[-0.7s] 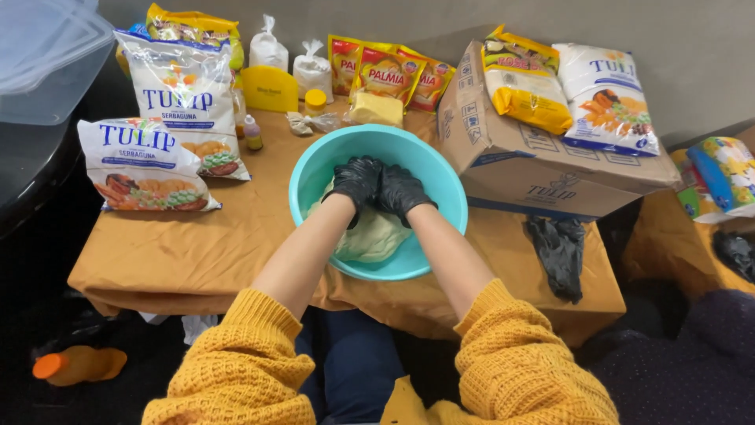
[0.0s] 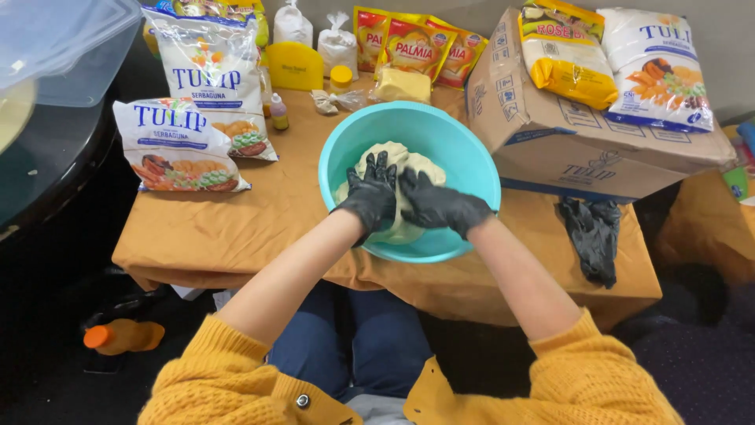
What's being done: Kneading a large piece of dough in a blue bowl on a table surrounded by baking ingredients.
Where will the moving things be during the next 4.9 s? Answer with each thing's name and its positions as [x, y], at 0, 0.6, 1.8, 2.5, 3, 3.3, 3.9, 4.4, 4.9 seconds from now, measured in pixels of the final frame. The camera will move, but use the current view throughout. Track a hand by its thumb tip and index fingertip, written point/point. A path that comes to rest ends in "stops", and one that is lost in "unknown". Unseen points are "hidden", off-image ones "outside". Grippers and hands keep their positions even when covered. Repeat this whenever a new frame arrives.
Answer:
left hand: [386, 214]/[393, 167] [394, 215]/[388, 171] [377, 231]/[364, 180] [395, 189]/[372, 168] [417, 210]/[421, 169] [436, 189]/[432, 183] [396, 149]/[383, 146] [423, 158]/[389, 157] [405, 184]/[405, 146]
right hand: [406, 216]/[400, 174] [390, 223]/[393, 188] [395, 216]/[395, 191] [411, 184]/[411, 171] [433, 171]/[427, 159] [456, 163]/[453, 147] [424, 183]/[432, 175] [417, 188]/[430, 173] [445, 160]/[466, 144]

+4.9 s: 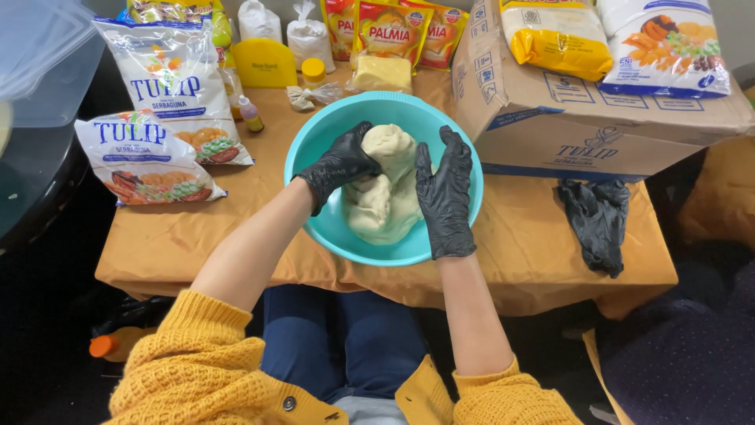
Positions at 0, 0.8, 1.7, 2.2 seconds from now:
left hand: [384, 177]/[383, 136] [386, 219]/[359, 150] [369, 197]/[373, 142] [383, 211]/[390, 150]
right hand: [420, 149]/[443, 130] [378, 208]/[404, 130] [388, 186]/[383, 149] [388, 221]/[385, 151]

